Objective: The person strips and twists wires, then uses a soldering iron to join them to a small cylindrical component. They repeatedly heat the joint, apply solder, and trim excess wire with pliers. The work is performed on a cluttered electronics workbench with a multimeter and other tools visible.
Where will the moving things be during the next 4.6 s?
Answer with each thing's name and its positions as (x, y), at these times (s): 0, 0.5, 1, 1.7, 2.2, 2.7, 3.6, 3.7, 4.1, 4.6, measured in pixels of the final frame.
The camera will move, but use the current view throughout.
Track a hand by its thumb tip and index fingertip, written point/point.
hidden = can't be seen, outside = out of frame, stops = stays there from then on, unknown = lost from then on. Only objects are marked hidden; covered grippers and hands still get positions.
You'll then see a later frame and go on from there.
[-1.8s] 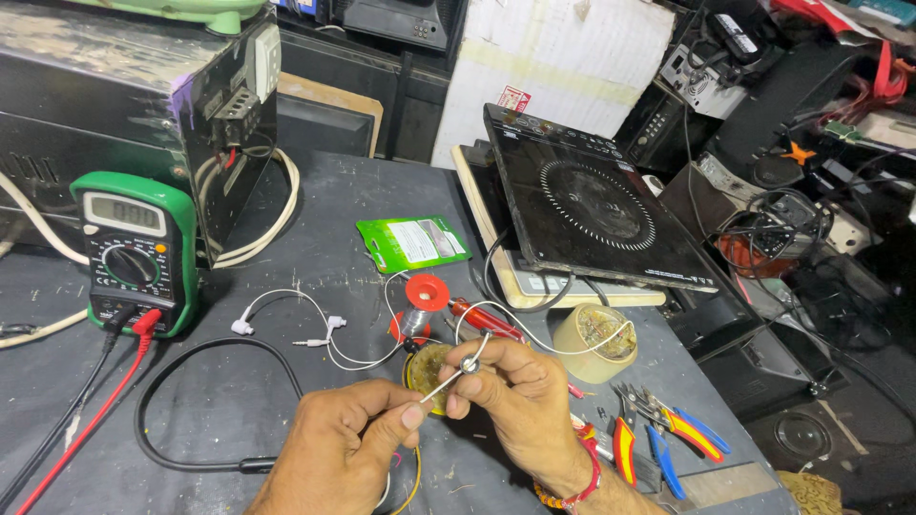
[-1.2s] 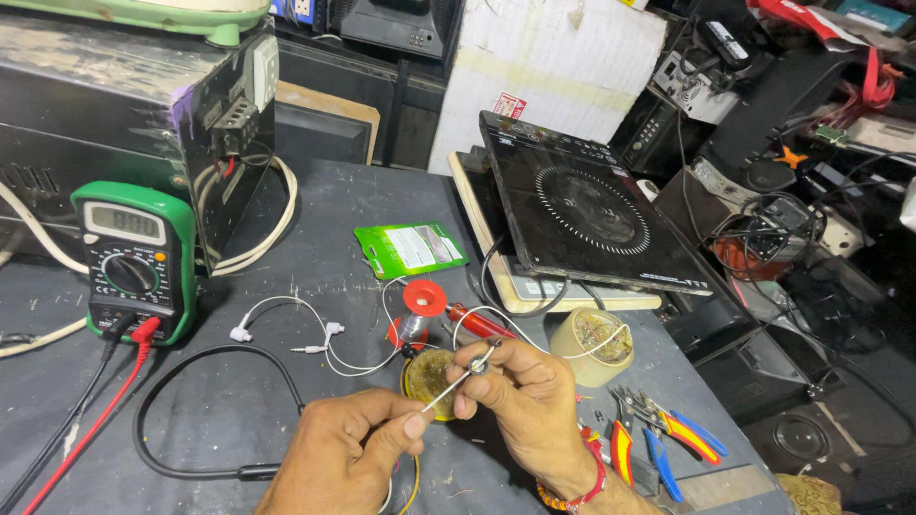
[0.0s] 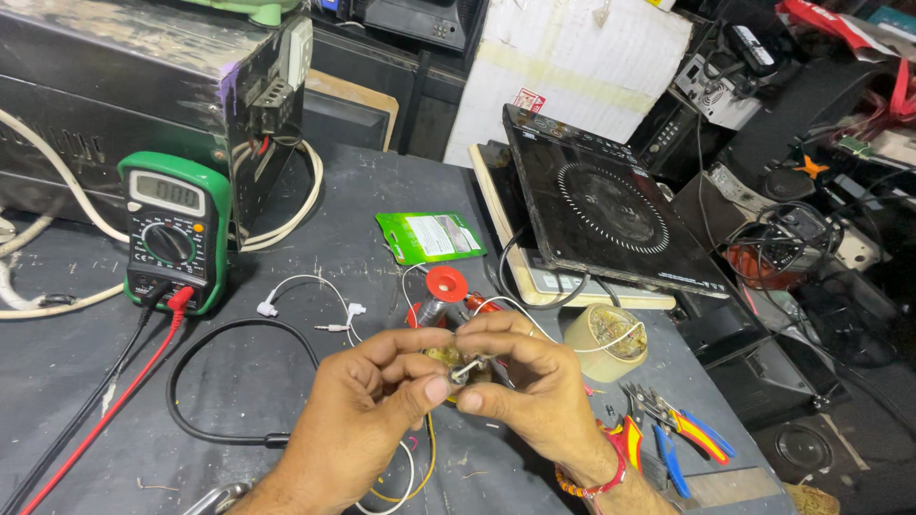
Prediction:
white earphone cable: (409, 465) (409, 464) (403, 461) (403, 382) (409, 393) (410, 401) (409, 413) (408, 413) (405, 404) (420, 377)
small black and silver earbud housing: (458, 376) (456, 371) (450, 365) (450, 370) (460, 376) (472, 388) (477, 399) (476, 399) (480, 391) (482, 382)
left hand: (443, 381)/(450, 345) (439, 381)/(454, 358) (437, 377)/(440, 362) (437, 384)/(437, 371) (443, 393)/(440, 382) (447, 406)/(457, 403) (452, 412)/(460, 405) (456, 404)/(463, 392) (454, 397)/(436, 397) (456, 404)/(440, 373)
right hand: (463, 402)/(461, 342) (486, 373)/(476, 327) (479, 375)/(478, 363) (479, 374)/(479, 357) (467, 396)/(485, 338) (474, 400)/(512, 344) (482, 406)/(527, 371) (483, 407)/(528, 373) (481, 403)/(527, 372) (483, 397)/(502, 360)

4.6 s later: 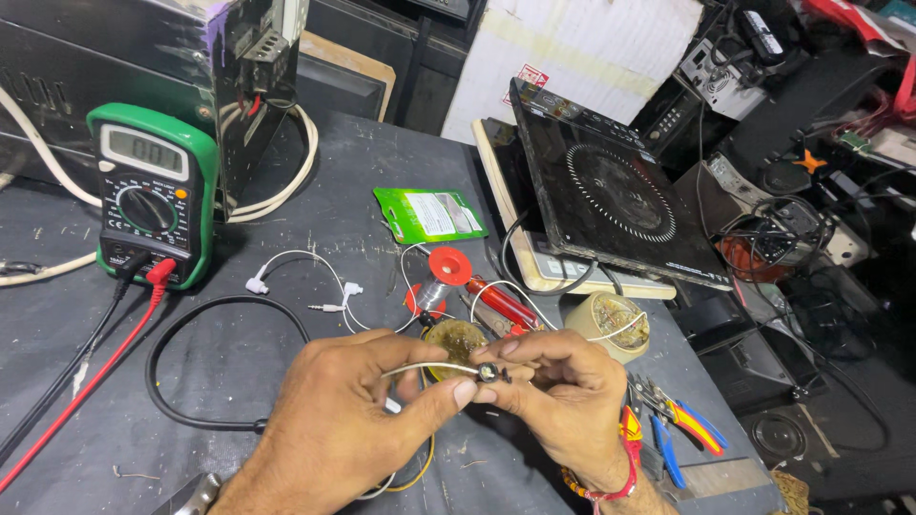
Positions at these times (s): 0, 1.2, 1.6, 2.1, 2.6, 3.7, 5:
white earphone cable: (422, 365) (393, 379) (394, 379) (393, 380) (397, 390) (417, 378) (396, 382)
small black and silver earbud housing: (488, 372) (455, 361) (455, 363) (455, 367) (461, 373) (460, 368) (446, 368)
left hand: (461, 396)/(442, 361) (446, 371)/(468, 347) (444, 376)/(456, 356) (447, 377)/(458, 353) (452, 387)/(455, 359) (456, 385)/(462, 355) (441, 379)/(449, 355)
right hand: (488, 388)/(511, 350) (472, 389)/(498, 328) (482, 388)/(513, 326) (482, 381)/(511, 340) (484, 372)/(527, 327) (472, 372)/(485, 352) (477, 382)/(492, 316)

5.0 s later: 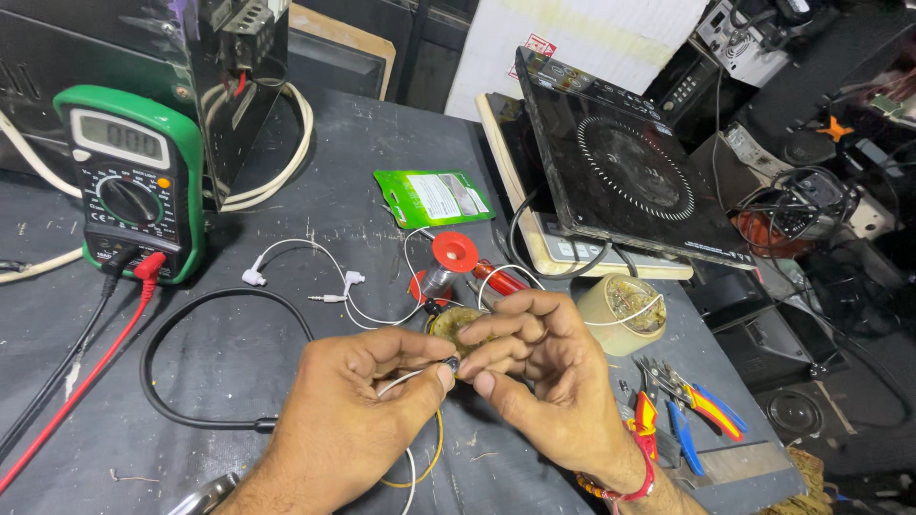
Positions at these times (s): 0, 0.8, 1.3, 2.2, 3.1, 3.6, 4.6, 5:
white earphone cable: (398, 381) (407, 382) (402, 376) (400, 380) (399, 379) (403, 378) (410, 474) (399, 507)
small black and silver earbud housing: (451, 365) (467, 368) (477, 359) (480, 353) (474, 353) (480, 353) (467, 366) hidden
left hand: (446, 377)/(455, 350) (449, 382)/(453, 360) (438, 371)/(444, 340) (446, 370)/(450, 381) (442, 366)/(445, 356) (447, 367)/(448, 360) (452, 373)/(457, 356) (435, 360)/(442, 338)
right hand: (484, 379)/(499, 309) (486, 362)/(483, 365) (497, 356)/(487, 356) (500, 355)/(490, 352) (489, 371)/(501, 303) (501, 350)/(513, 318) (476, 382)/(501, 319) (502, 375)/(522, 324)

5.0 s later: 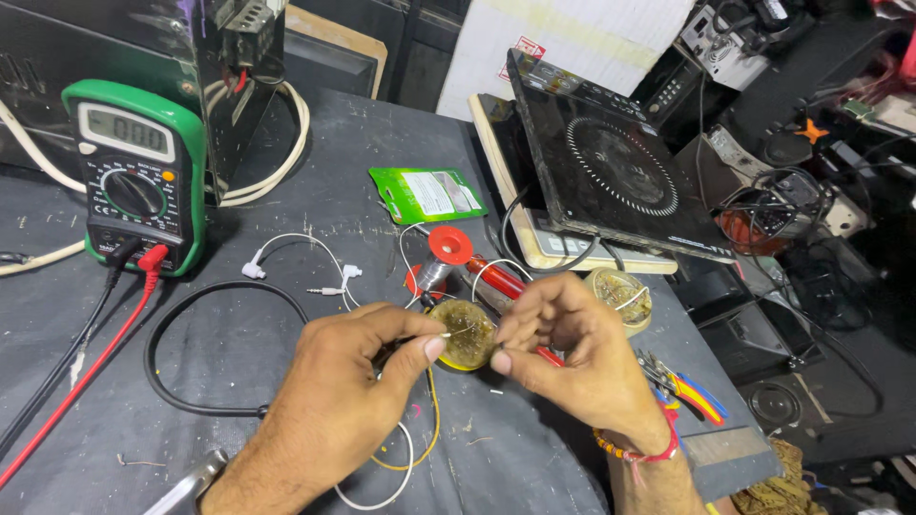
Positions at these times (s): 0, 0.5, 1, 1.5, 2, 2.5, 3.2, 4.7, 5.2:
white earphone cable: (401, 484) (398, 514) (400, 514) outside outside (401, 514) (415, 497) outside outside
red and yellow handled cutting pliers: (667, 386) (667, 386) (667, 386) (667, 386) (667, 386) (667, 386) (667, 386) (525, 451) (525, 454)
left hand: (432, 346)/(438, 326) (449, 370)/(457, 349) (463, 375)/(463, 368) (443, 388)/(440, 398) (428, 405)/(417, 419) (412, 411)/(395, 413) (436, 361)/(433, 368) (493, 384)/(502, 379) (498, 393)/(502, 379)
right hand: (495, 360)/(513, 313) (484, 379)/(493, 341) (477, 374)/(528, 365) (467, 389)/(527, 392) (472, 400)/(515, 401) (511, 369)/(555, 375) (647, 406)/(725, 331) (507, 485)/(513, 383) (515, 482)/(518, 389)

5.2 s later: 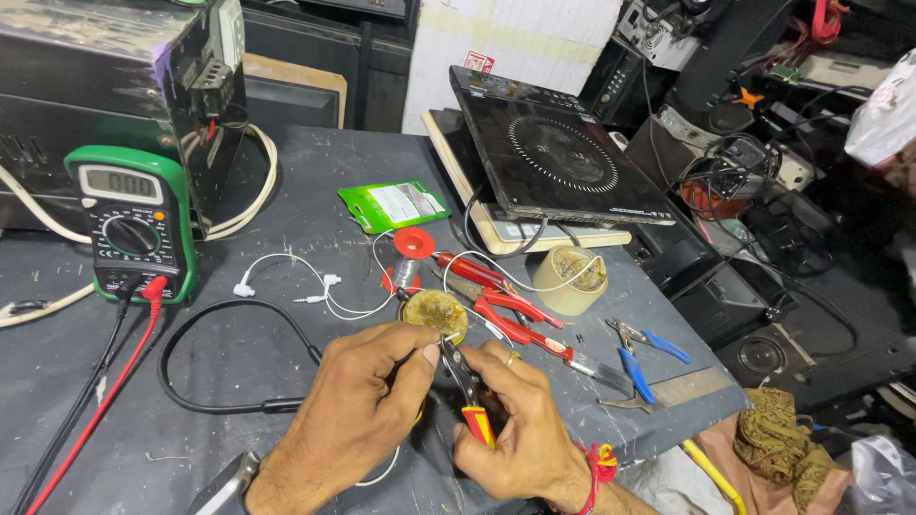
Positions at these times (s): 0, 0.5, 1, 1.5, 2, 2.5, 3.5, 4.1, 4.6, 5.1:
red and yellow handled cutting pliers: (472, 405) (473, 406) (476, 401) (540, 384) (482, 411) (477, 416) (636, 367) (611, 354) stops
left hand: (429, 350)/(436, 340) (437, 354)/(434, 354) (463, 386)/(443, 350) (454, 367)/(432, 333) (435, 348)/(448, 358) (444, 357)/(453, 367) (418, 343)/(426, 340) (394, 344)/(427, 335) (388, 340)/(418, 338) (389, 309)/(387, 362)
right hand: (467, 430)/(458, 351) (464, 427)/(456, 357) (470, 449)/(446, 368) (523, 407)/(512, 338) (480, 461)/(440, 383) (466, 461)/(444, 378) (617, 370)/(610, 309) (583, 322)/(597, 301) (448, 334)/(446, 325) (414, 308)/(416, 306)

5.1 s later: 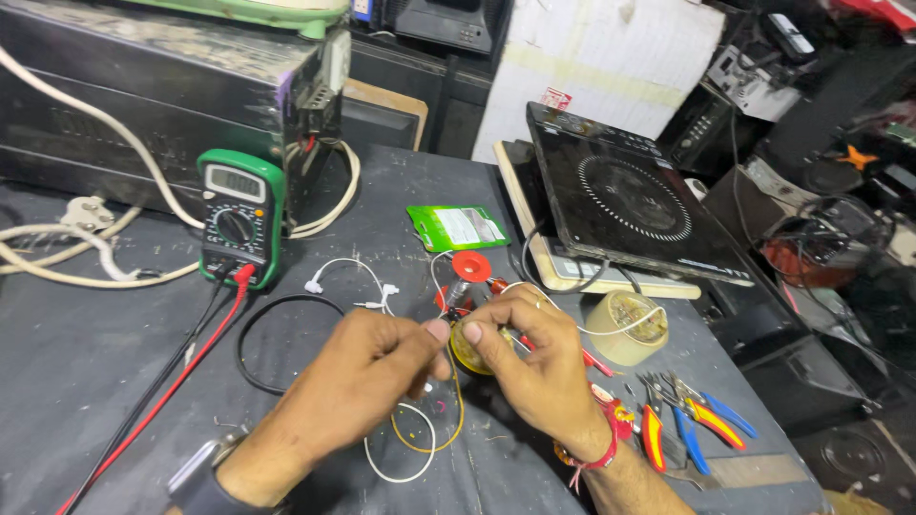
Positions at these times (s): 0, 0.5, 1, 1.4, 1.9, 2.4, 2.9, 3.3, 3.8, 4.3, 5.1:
white earphone cable: (418, 473) (413, 467) (402, 474) (398, 484) (401, 488) (398, 486) (402, 477) (405, 476) (411, 474) (413, 471) (424, 466)
left hand: (448, 327)/(438, 378) (418, 384)/(406, 411) (407, 389)/(377, 414) (409, 393)/(403, 416) (408, 395)/(403, 415) (414, 395)/(409, 418) (412, 394)/(410, 417) (411, 391)/(415, 408) (421, 393)/(426, 404) (413, 409)/(414, 404) (404, 430)/(424, 399)
right hand: (471, 330)/(472, 328) (429, 407)/(427, 394) (416, 416)/(413, 411) (419, 409)/(424, 399) (427, 400)/(426, 394) (432, 395)/(430, 380) (428, 396)/(426, 382) (430, 394)/(425, 381) (438, 387)/(438, 388) (436, 394)/(433, 392) (443, 405)/(440, 402)

